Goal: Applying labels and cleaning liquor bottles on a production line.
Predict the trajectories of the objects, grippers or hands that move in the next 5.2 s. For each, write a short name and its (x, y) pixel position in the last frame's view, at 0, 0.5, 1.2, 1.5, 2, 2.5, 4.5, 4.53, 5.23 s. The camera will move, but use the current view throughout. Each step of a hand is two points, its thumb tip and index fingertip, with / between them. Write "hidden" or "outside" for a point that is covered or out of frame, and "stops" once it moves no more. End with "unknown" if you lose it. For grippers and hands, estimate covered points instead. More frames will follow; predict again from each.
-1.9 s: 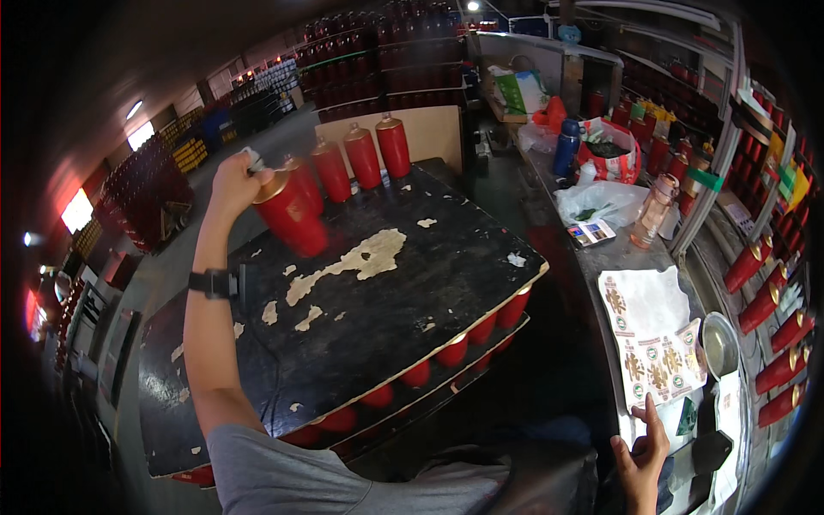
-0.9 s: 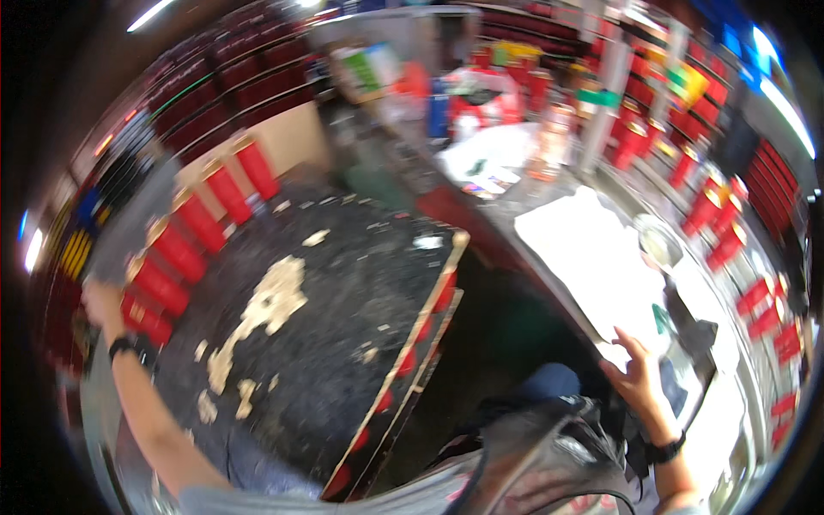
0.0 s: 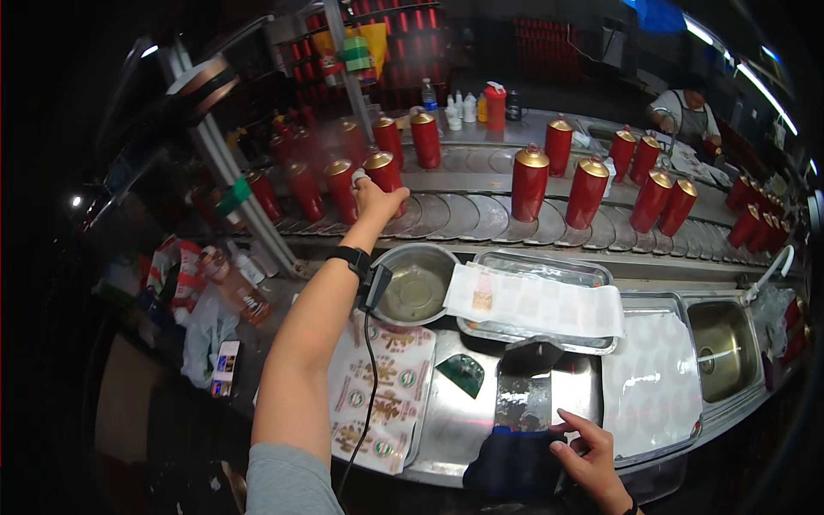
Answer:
red bottle with gold top: (385, 182) (432, 190) (487, 438) (460, 438) (442, 424) (484, 427) (468, 432) (468, 437) (452, 462)
white cover sheet: (650, 380) (650, 380) (650, 380) (647, 379) (665, 354) (669, 350) hidden hidden hidden
gold C-shaped decal: hidden hidden hidden hidden hidden hidden (649, 390) (638, 395) (479, 431)
blue squeegee card: hidden hidden hidden hidden (694, 399) (661, 428) (658, 430) (648, 436) (583, 459)
left hand: (405, 192)/(356, 175) (435, 169)/(408, 151) (424, 363)/(439, 358) (401, 365)/(422, 364) (386, 355)/(413, 356) (448, 427)/(418, 370) (467, 456)/(441, 389) (465, 456)/(437, 391) (442, 437)/(439, 419)
right hand: (552, 450)/(560, 412) (601, 428)/(596, 411) (601, 460)/(613, 444) (616, 443)/(619, 438) (712, 369)/(711, 372) (665, 395)/(673, 385) (658, 390)/(658, 379) (650, 395)/(651, 381) (500, 442)/(511, 412)

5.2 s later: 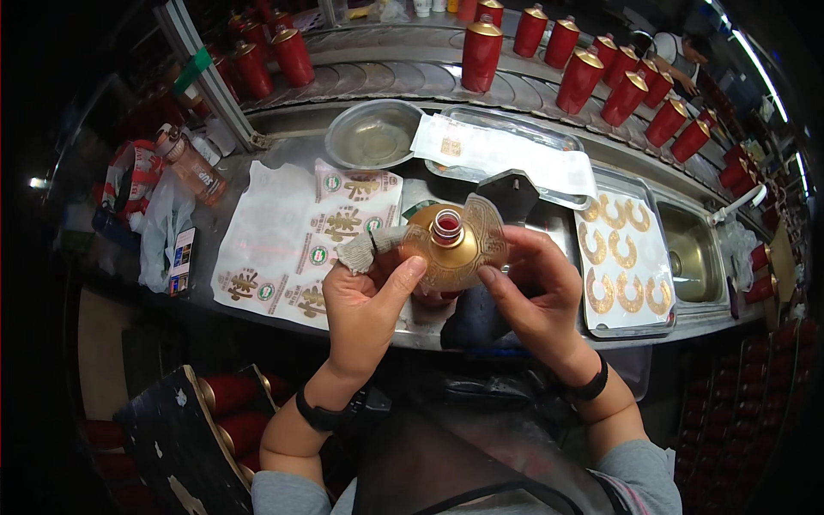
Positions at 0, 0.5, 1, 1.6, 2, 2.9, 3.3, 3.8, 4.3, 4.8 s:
gold C-shaped decal: (461, 255) (449, 249) (446, 255) stops
blue squeegee card: (570, 315) (493, 316) (484, 299) (479, 303) hidden hidden hidden hidden hidden hidden
left hand: (419, 263)/(414, 240) (417, 248)/(419, 200) (421, 248)/(417, 203) (428, 260)/(419, 203) (437, 262)/(416, 203) (416, 249)/(418, 203) (402, 228)/(401, 201) (419, 244)/(419, 207) (431, 260)/(421, 209) (425, 251)/(423, 211)
right hand: (485, 273)/(496, 232) (465, 252)/(467, 221) (460, 249)/(457, 217) (469, 243)/(461, 216) (451, 257)/(454, 217) (452, 247)/(455, 216) (454, 245)/(455, 219) (458, 243)/(456, 221) (461, 239)/(455, 221) (457, 245)/(454, 221)

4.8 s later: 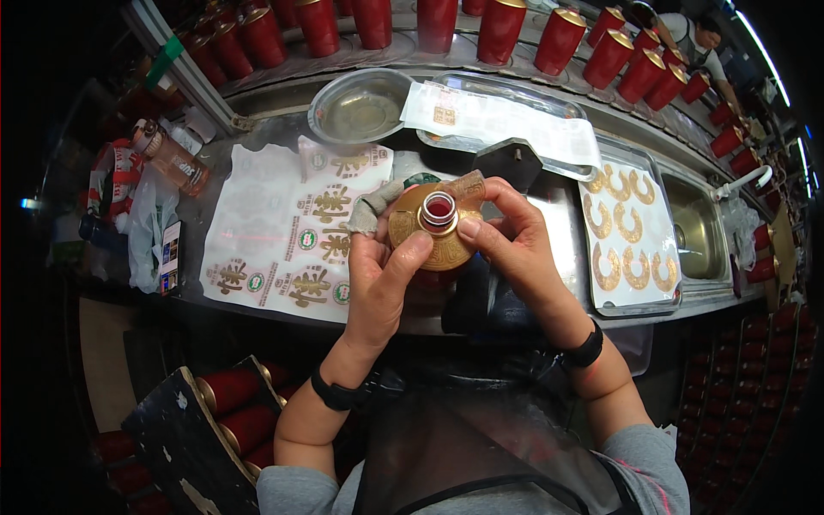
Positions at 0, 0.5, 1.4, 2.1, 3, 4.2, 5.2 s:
red bottle with gold top: (434, 236) (433, 237) (436, 236) (441, 238) (444, 238) (437, 238) (430, 265)
gold C-shaped decal: (442, 238) (442, 240) (449, 236) (455, 241) (455, 241) (448, 240) (435, 269)
left hand: (425, 235)/(420, 188) (429, 237)/(418, 188) (424, 228)/(408, 185) (404, 212)/(417, 193) (417, 222)/(417, 189) (432, 301)/(380, 226) (413, 313)/(435, 200)
right hand: (459, 226)/(455, 199) (459, 227)/(456, 197) (453, 235)/(457, 194) (465, 242)/(461, 198) (469, 244)/(465, 198) (464, 232)/(460, 197) (471, 261)/(459, 221)

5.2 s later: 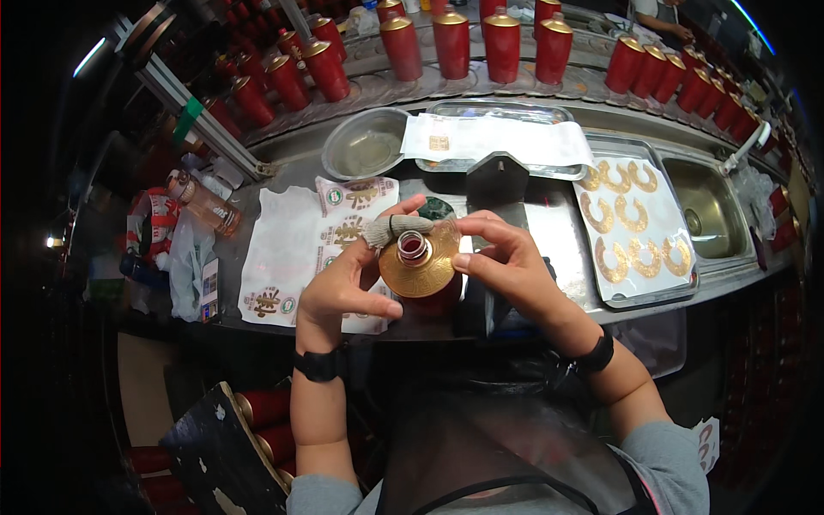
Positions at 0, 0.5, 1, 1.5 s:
blue squeegee card: (491, 312) (470, 310) (488, 309) (477, 255)
left hand: (406, 307)/(418, 213) (426, 275)/(414, 222) (411, 278)/(439, 221) (426, 280)/(431, 228)
right hand: (455, 261)/(444, 229) (440, 253)/(443, 236) (463, 252)/(464, 238) (433, 271)/(442, 236)

